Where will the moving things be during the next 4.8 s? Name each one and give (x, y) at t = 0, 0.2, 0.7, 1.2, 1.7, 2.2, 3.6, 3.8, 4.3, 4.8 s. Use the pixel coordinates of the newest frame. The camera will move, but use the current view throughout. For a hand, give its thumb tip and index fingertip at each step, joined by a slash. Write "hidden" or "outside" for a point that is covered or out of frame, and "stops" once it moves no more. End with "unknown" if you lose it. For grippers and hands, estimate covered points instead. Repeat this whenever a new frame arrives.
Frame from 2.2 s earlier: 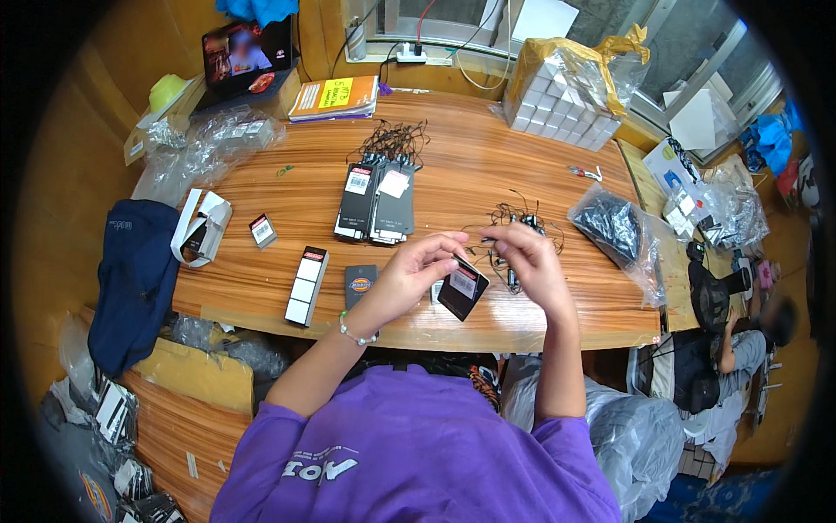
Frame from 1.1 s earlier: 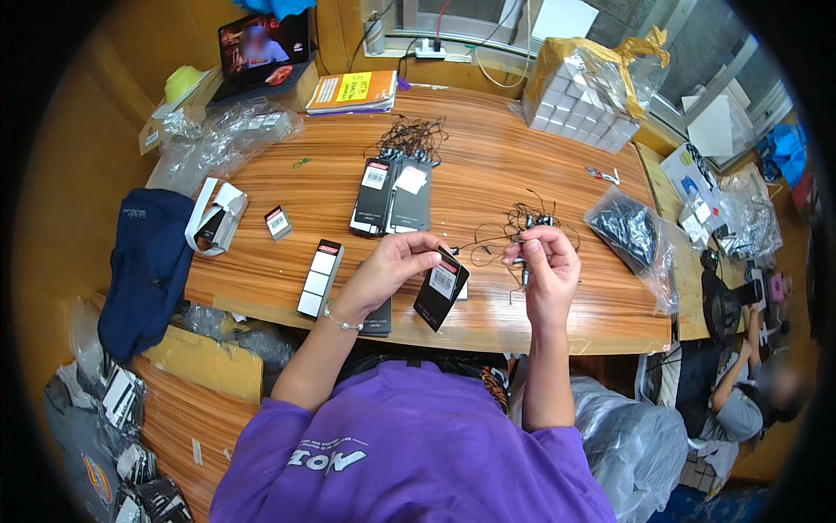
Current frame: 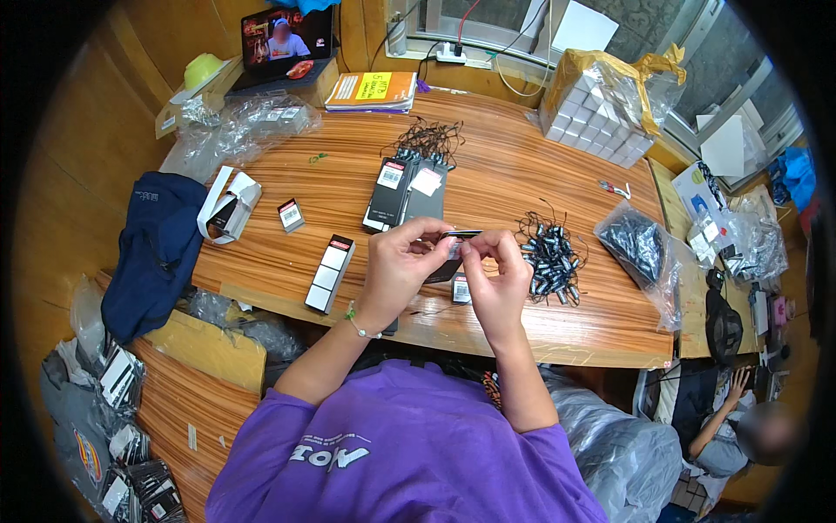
black hang tag with barcode card: (447, 259) (457, 235) (423, 208) (420, 237) (416, 271) hidden hidden (398, 209) (394, 209) (363, 224)
black string with plastic seal: (453, 275) (438, 289) (436, 295) (477, 250) hidden hidden hidden hidden (394, 154) (364, 184)
narrow tag with white panels: (329, 273) (329, 273) (329, 273) (329, 273) (334, 262) (336, 265) (367, 192) (368, 181) (369, 153) (260, 144)
left hand: (450, 241)/(450, 230) (454, 241)/(454, 230) (446, 255)/(463, 248) (442, 260)/(449, 251) (357, 245)/(358, 210) (347, 248)/(352, 220) (380, 172)/(375, 153) (384, 168)/(381, 148) (373, 174)/(380, 159) (342, 180)/(353, 167)
right hand: (469, 246)/(474, 247) (470, 239)/(474, 237) (475, 239)/(468, 227) (525, 180)/(517, 172) (419, 148)/(425, 153) (451, 144)/(453, 145) (398, 157)/(405, 150) (404, 155)/(410, 148) (397, 154)/(399, 144) (366, 160)/(361, 167)

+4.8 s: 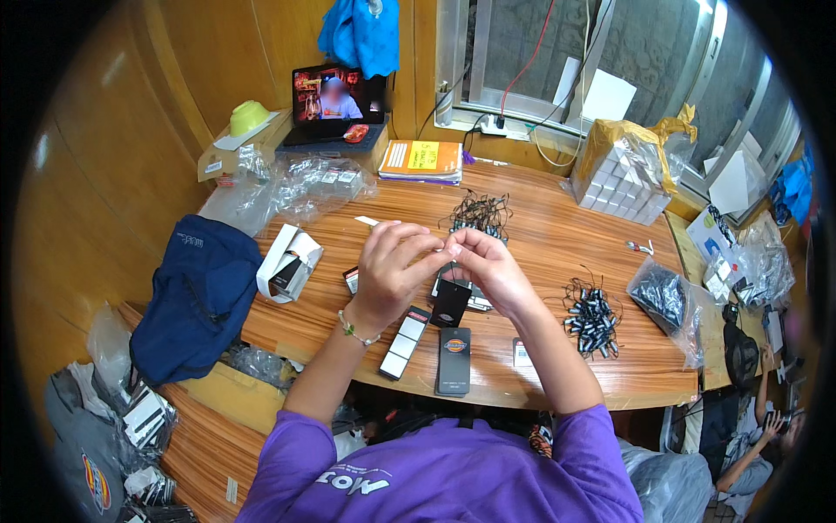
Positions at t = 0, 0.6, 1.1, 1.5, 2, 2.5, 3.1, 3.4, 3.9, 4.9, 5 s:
black hang tag with barcode card: (451, 302) (436, 281) (438, 269) (431, 258) (438, 245) (411, 265) (410, 276) (431, 280) (425, 259) (433, 298) (431, 302)
black string with plastic seal: (452, 265) (463, 214) (455, 249) (438, 245) (411, 223) (410, 225) (419, 233) (422, 238) (422, 238) (431, 260) (431, 261)
narrow tag with white panels: (370, 222) (409, 268) (435, 299) (431, 277) (425, 243) (407, 266) hidden hidden hidden (430, 297) (429, 302)
left hand: (436, 262)/(450, 251) (429, 244)/(431, 239) (438, 254)/(437, 244) (441, 258)/(435, 241) (407, 235)/(403, 220) (406, 236)/(402, 220) (412, 243)/(411, 227) (413, 245)/(414, 231) (414, 246)/(415, 232) (422, 267)/(425, 253) (423, 267)/(425, 253)
right hand: (454, 242)/(448, 248) (510, 174)/(499, 183) (500, 187)/(493, 196) (489, 198)/(484, 187) (508, 192)/(510, 185) (453, 225)/(452, 221) (435, 235)/(440, 228) (437, 238)/(445, 228) (437, 240)/(444, 229) (435, 261)/(441, 255) (435, 261)/(439, 255)

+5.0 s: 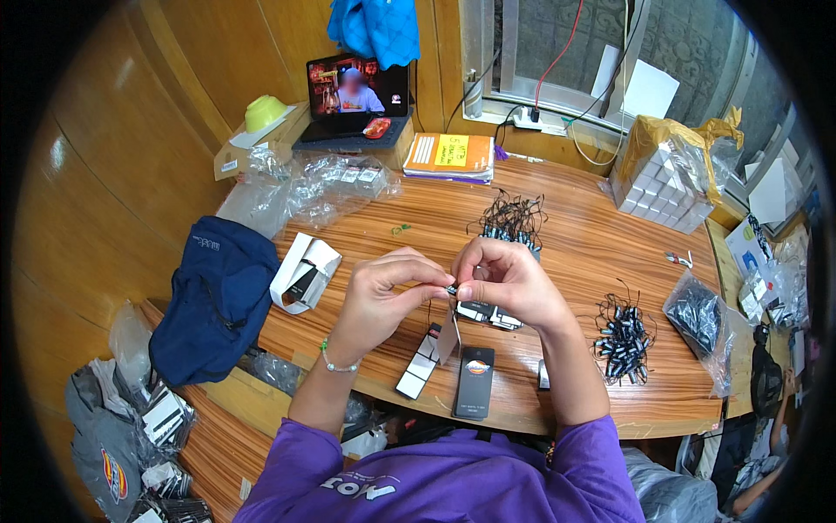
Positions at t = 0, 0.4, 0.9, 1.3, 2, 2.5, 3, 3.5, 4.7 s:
black hang tag with barcode card: (449, 335) (456, 293) (485, 285) (490, 285) (517, 286) (528, 288) stops
black string with plastic seal: (451, 289) (447, 245) (505, 200) (513, 208) (529, 222) (511, 237) hidden hidden hidden
black hang tag with logo: (474, 382) (474, 382) (474, 382) (474, 382) (474, 382) (474, 382) (474, 382) (480, 382) (534, 381)
left hand: (442, 295)/(445, 281) (439, 259)/(428, 230) (477, 257)/(468, 229) (486, 257)/(485, 237) (520, 262)/(517, 248) (480, 304)/(477, 280) (467, 389)/(474, 342) (475, 383)/(483, 345) (528, 363)/(533, 346)
right hand: (455, 291)/(460, 282) (458, 249)/(448, 271) (511, 211)/(487, 216) (524, 190)/(505, 194) (543, 150)/(533, 157) (503, 191)/(505, 200) (558, 280)/(561, 281) (554, 376)/(562, 359) (614, 337)/(614, 332)

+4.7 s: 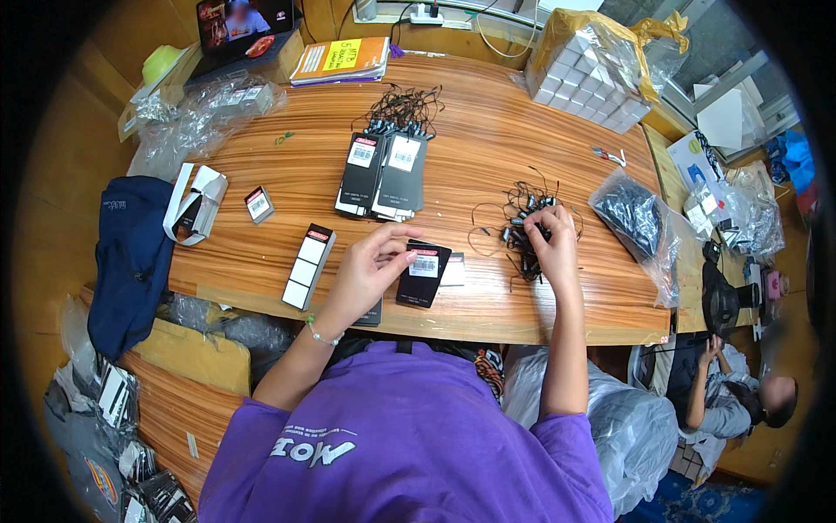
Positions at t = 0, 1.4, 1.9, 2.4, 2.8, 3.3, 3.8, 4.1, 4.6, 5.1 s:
black hang tag with logo: (422, 275) (477, 245) (456, 250) (447, 226) (447, 206) (443, 219) (449, 201) (427, 172) (413, 160) (429, 214)
small barcode card: (423, 263) (484, 239) (468, 243) (454, 215) (451, 199) (450, 205) hidden hidden hidden hidden
black string with plastic seal: (533, 229) (523, 223) (497, 216) (508, 194) (473, 227) (446, 245) (449, 242) (433, 233) (453, 224) (450, 206)
left hand: (415, 256)/(420, 236) (477, 233)/(484, 224) (462, 230)/(469, 226) (446, 209)/(453, 196) (442, 198)/(442, 182) (445, 202)/(446, 188) (444, 209)/(453, 197) (436, 209)/(452, 197) (443, 208)/(452, 200) (417, 223)/(421, 211)
right hand: (528, 228)/(527, 223) (528, 214)/(530, 192) (580, 229)/(575, 208) (555, 195)/(553, 183) (486, 208)/(487, 201) (467, 203)/(472, 200) (467, 199)/(469, 184) (470, 201)/(463, 185) (469, 193)/(468, 195) (527, 163)/(524, 158)

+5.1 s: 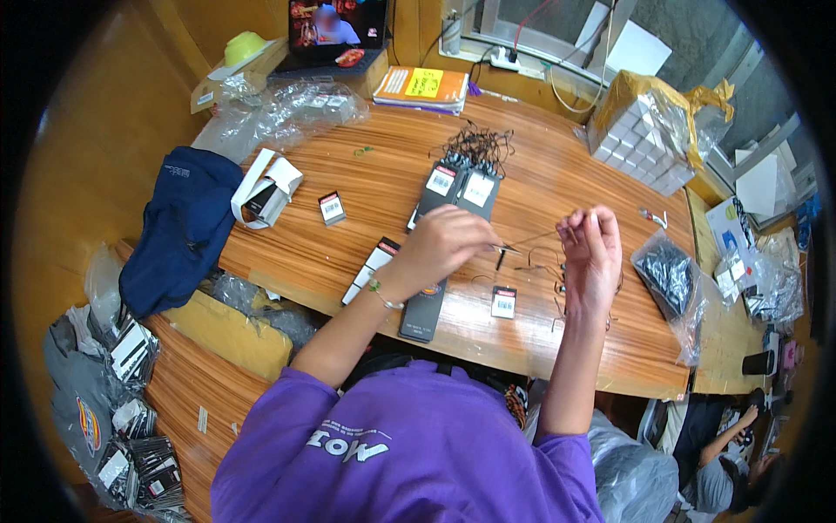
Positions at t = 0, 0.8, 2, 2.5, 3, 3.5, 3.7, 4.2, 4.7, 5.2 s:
black hang tag with logo: (502, 248) (507, 261) (474, 282) (496, 273) (493, 265) (514, 281) (498, 235) (489, 273) (479, 284) (488, 294)
small barcode card: hidden hidden hidden (493, 269) (503, 269) (513, 269) (506, 270) (487, 274) hidden hidden
black string with plastic seal: (520, 245) (541, 258) (486, 273) (518, 240) (493, 253) (505, 248) (509, 240) (494, 246) (496, 252) (497, 254)
narrow tag with white panels: (368, 271) (374, 264) (504, 246) (452, 224) (461, 253) hidden hidden hidden (477, 287) (487, 297)
left hand: (487, 254)/(492, 245) (371, 251)/(373, 225) (480, 257)/(491, 248) (475, 258)/(488, 252) (487, 269)/(483, 244) (496, 262)/(497, 242) (483, 239)/(487, 227) (487, 236)/(491, 231) (491, 240)/(496, 238) (495, 247)/(495, 241)
right hand: (591, 217)/(588, 212) (568, 232)/(572, 215) (508, 249)/(508, 228) (562, 216)/(555, 217) (585, 213)/(576, 210) (595, 217)/(589, 213) (601, 221)/(594, 216) (512, 251)/(523, 227) (510, 254)/(519, 236) (504, 256)/(517, 237)

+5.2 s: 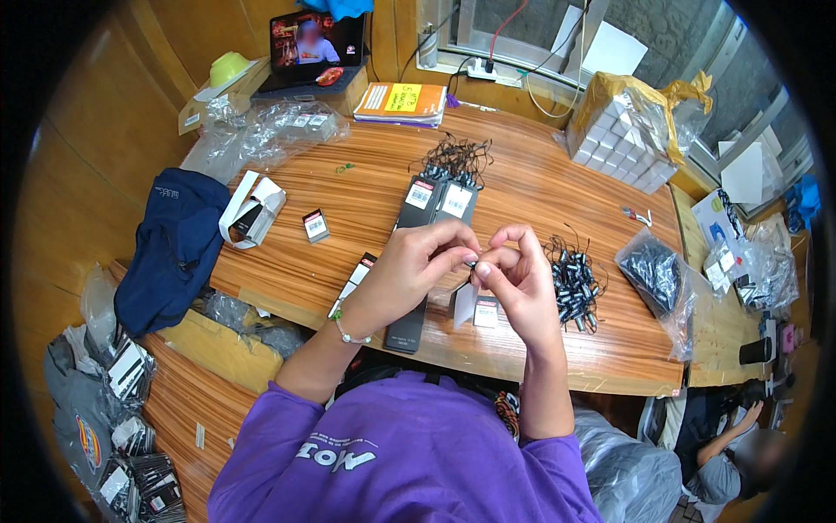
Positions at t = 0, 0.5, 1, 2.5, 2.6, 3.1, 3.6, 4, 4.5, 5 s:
black hang tag with logo: (465, 303) (453, 304) (463, 283) (481, 320) (484, 330) (479, 321) (482, 300) (480, 290) (470, 272) (478, 278)
small barcode card: hidden hidden hidden (486, 316) (488, 325) hidden hidden hidden (469, 272) hidden
black string with plastic seal: (472, 264) (470, 281) (467, 254) (497, 282) (497, 281) (498, 286) (487, 268) (506, 225) (521, 217) (529, 212)
narrow tag with white panels: (462, 306) (462, 295) (461, 285) hidden hidden hidden hidden hidden hidden (463, 289)
left hand: (469, 257)/(470, 251) (472, 270)/(464, 259) (462, 243)/(465, 245) (484, 271)/(485, 264) (485, 273)/(486, 266) (489, 277)/(490, 273) (481, 263)/(485, 256) (476, 275)/(467, 234) (491, 284)/(469, 223) (471, 272)/(475, 232)
right hand: (479, 265)/(491, 246) (478, 279)/(487, 257) (483, 259)/(481, 247) (521, 287)/(511, 279) (524, 289)/(513, 281) (513, 286)/(513, 281) (538, 255)/(504, 256) (514, 230)/(484, 255) (533, 222)/(495, 235) (535, 216)/(500, 208)

